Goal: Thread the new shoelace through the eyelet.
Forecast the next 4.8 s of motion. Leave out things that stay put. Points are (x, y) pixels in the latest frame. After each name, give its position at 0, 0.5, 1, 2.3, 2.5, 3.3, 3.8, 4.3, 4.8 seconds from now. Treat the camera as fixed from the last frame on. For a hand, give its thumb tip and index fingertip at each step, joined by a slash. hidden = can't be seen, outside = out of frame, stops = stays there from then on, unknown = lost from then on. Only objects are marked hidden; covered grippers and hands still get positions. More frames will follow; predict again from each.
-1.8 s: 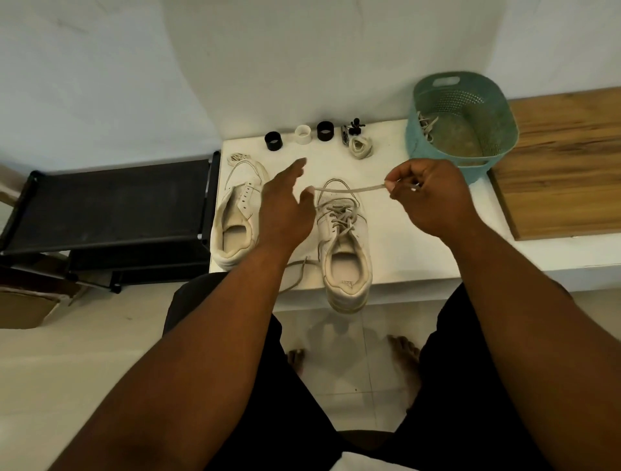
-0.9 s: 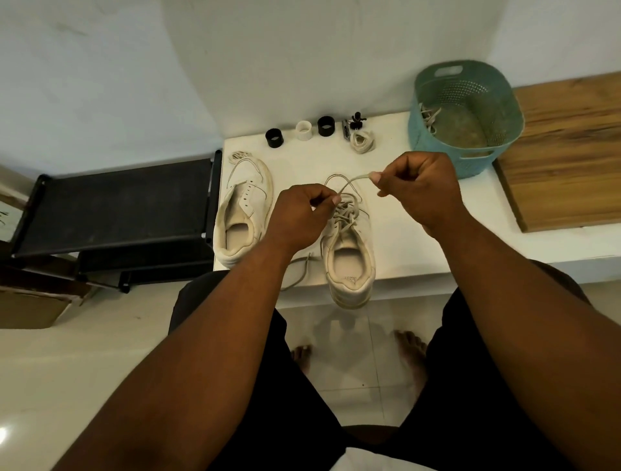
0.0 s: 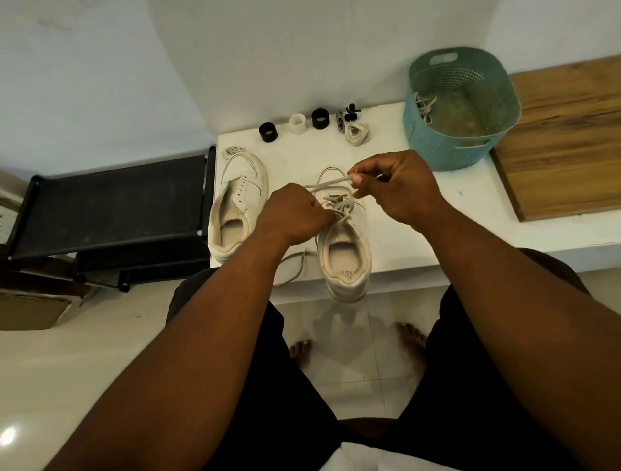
white sneaker: (343, 236) (343, 235) (343, 236) (338, 239) (338, 240) (340, 239) (340, 238) (339, 237) (331, 263)
off-white shoelace: (337, 199) (322, 206) (323, 209) (332, 208) (313, 208) (318, 210) (322, 209) (318, 215) (326, 213)
left hand: (335, 215)/(320, 226) (321, 221)/(308, 192) (318, 222)/(308, 192) (314, 207)/(294, 226) (283, 169)/(293, 184) (289, 175)/(295, 188) (281, 154)/(287, 160) (217, 172)/(224, 151) (326, 187)/(336, 178)
right hand: (353, 177)/(350, 174) (334, 213)/(327, 210) (331, 220)/(324, 203) (340, 233)/(358, 198) (339, 232)/(357, 195) (337, 231)/(362, 195) (337, 229)/(361, 198) (334, 239)/(360, 202) (332, 199)/(332, 175)

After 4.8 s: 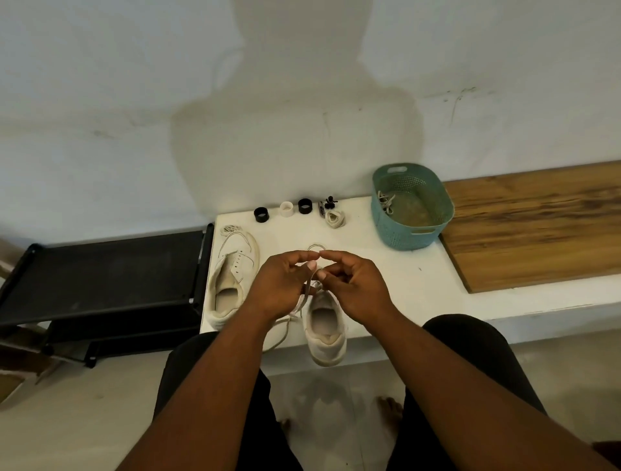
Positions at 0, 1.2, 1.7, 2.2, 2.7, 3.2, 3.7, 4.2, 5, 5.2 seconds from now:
off-white shoelace: (311, 284) (283, 282) (298, 279) (311, 281) (319, 282) (322, 284) (322, 279) stops
left hand: (312, 263)/(320, 256) (282, 257)/(284, 242) (293, 257)/(293, 244) (284, 254)/(275, 242) (321, 277)/(321, 289) (323, 294)/(324, 301) stops
right hand: (316, 272)/(317, 254) (290, 279)/(287, 283) (298, 281)/(304, 286) (324, 270)/(319, 267) (321, 281)/(319, 279) (335, 302)/(336, 287) (339, 299)/(336, 288) (333, 302)/(335, 282) stops

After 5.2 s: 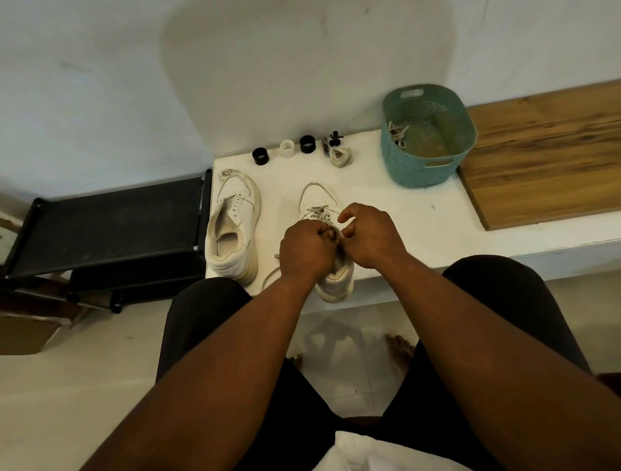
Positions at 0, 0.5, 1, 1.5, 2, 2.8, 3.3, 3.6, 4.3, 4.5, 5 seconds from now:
white sneaker: (335, 248) (332, 246) (326, 242) stops
off-white shoelace: (321, 216) (326, 216) (326, 220) (328, 221) (327, 220) (317, 224) (328, 222) (320, 222) (310, 232) (308, 233) (304, 230)
left hand: (326, 234)/(332, 243) (335, 230)/(334, 229) (332, 243)/(305, 200) (335, 242)/(303, 200) (328, 239)/(297, 202) (322, 232)/(294, 208) (327, 231)/(303, 215) (294, 201)/(295, 221) (274, 121)/(283, 112) (259, 77)/(261, 101) outside/(283, 16)
right hand: (340, 241)/(339, 223) (344, 226)/(342, 229) (372, 207)/(382, 204) (390, 206)/(391, 208) (385, 208)/(388, 211) (329, 234)/(332, 235) (382, 216)/(391, 222) (362, 213)/(356, 217) (351, 88)/(318, 64) (343, 65)/(331, 58) outside/(304, 5)

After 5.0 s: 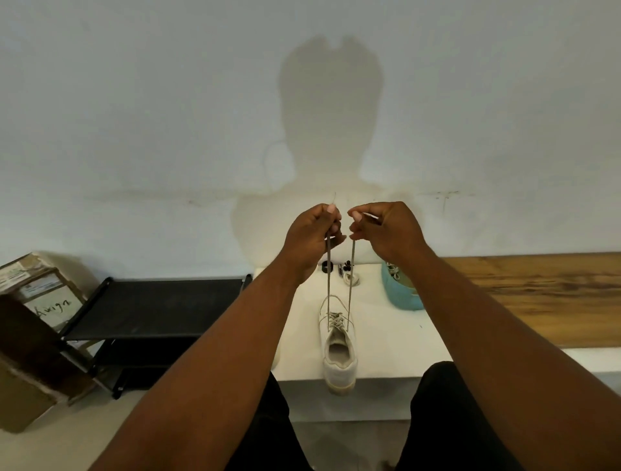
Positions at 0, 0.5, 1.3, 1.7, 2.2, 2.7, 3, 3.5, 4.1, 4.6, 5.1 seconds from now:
left hand: (334, 208)/(343, 223) (336, 198)/(336, 197) (343, 200)/(342, 202) (330, 238)/(344, 234) (336, 251)/(341, 257) (259, 278)/(263, 286) (278, 314)/(268, 302) (330, 330)/(326, 327) (335, 336)/(326, 330) (328, 332)/(326, 335) (318, 332)/(312, 345)
right hand: (355, 216)/(349, 217) (349, 194)/(350, 201) (339, 227)/(332, 235) (349, 235)/(346, 242) (352, 246)/(346, 245) (418, 279)/(415, 280) (425, 325)/(440, 324) (347, 336)/(350, 333) (349, 334)/(352, 338) (376, 337)/(366, 331) (370, 342)/(370, 347)

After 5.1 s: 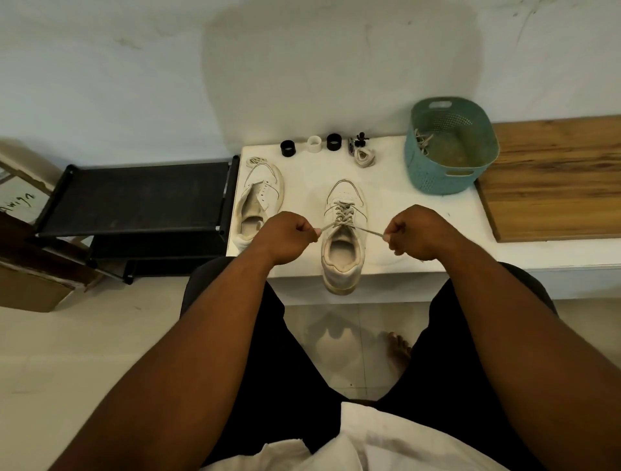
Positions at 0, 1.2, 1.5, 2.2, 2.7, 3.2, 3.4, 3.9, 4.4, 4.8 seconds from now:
white sneaker: (343, 237) (343, 237) (343, 237) (343, 237) (343, 237) (343, 237) (343, 237) (343, 236) (366, 218) (391, 205)
off-white shoelace: (343, 218) (346, 209) (342, 207) (343, 214) (346, 212) (344, 214) (343, 218) (391, 188) stops
left hand: (319, 227)/(312, 242) (346, 204)/(337, 170) (346, 205)/(326, 161) (337, 201)/(337, 179) (335, 201)/(339, 207) (302, 205)/(303, 211) (297, 215)/(298, 226) (346, 246)/(332, 224) (354, 216)/(339, 185) (391, 209)/(376, 186)
right hand: (385, 237)/(386, 243) (347, 199)/(338, 195) (341, 204)/(334, 199) (347, 206)/(347, 210) (354, 202)/(356, 201) (392, 209)/(398, 215) (392, 217)/(398, 226) (347, 241)/(363, 214) (381, 216)/(379, 214) (401, 207)/(406, 196)

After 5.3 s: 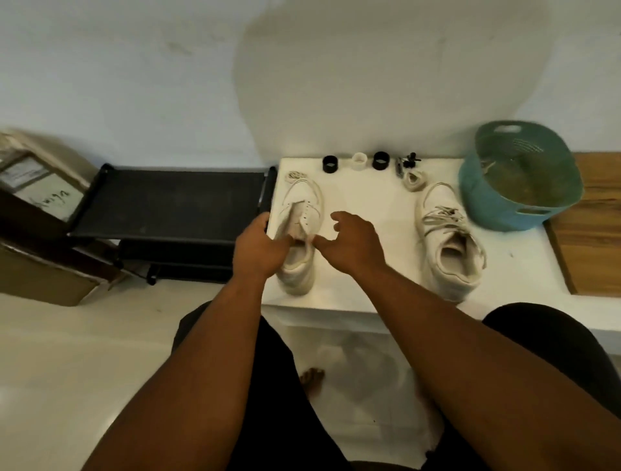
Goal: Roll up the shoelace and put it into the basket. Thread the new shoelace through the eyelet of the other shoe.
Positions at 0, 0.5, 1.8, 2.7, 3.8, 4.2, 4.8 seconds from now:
white sneaker: (298, 233) (341, 239) (370, 203) (366, 250) (365, 284) stops
off-white shoelace: hidden hidden hidden (396, 217) (387, 228) (362, 239) (359, 244)
left hand: (295, 231)/(283, 224) (324, 245)/(326, 247) (476, 160)/(484, 157) (367, 252)/(360, 232) (352, 220)/(351, 224) (350, 232)/(357, 230) (366, 259)/(343, 240)
right hand: (310, 238)/(332, 217) (350, 242)/(364, 253) (473, 177)/(471, 171) (391, 228)/(389, 228) (385, 240)/(382, 229) (360, 240)/(347, 222) (363, 238)/(364, 243)

